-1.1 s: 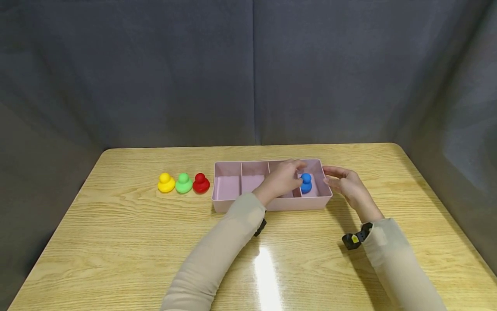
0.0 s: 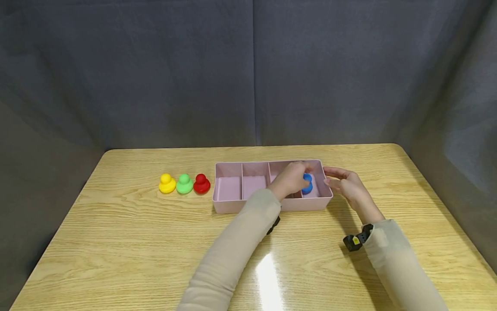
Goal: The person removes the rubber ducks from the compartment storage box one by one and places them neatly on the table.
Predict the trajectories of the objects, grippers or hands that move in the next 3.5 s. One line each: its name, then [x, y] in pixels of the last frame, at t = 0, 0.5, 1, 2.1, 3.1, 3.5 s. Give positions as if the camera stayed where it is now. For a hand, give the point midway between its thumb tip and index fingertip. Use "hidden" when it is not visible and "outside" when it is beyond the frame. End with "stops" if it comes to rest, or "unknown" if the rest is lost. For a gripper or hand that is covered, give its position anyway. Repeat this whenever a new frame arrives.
blue rubber duck: [307, 184] [307, 184] [307, 185] [311, 190] [314, 179] [310, 173]
left hand: [309, 173] [310, 173] [310, 176] [310, 187] [314, 172] [311, 168]

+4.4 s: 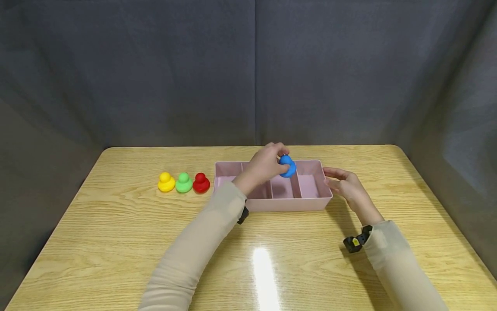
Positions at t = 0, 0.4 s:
blue rubber duck: [287, 166] [268, 166]
left hand: [288, 160] [271, 160]

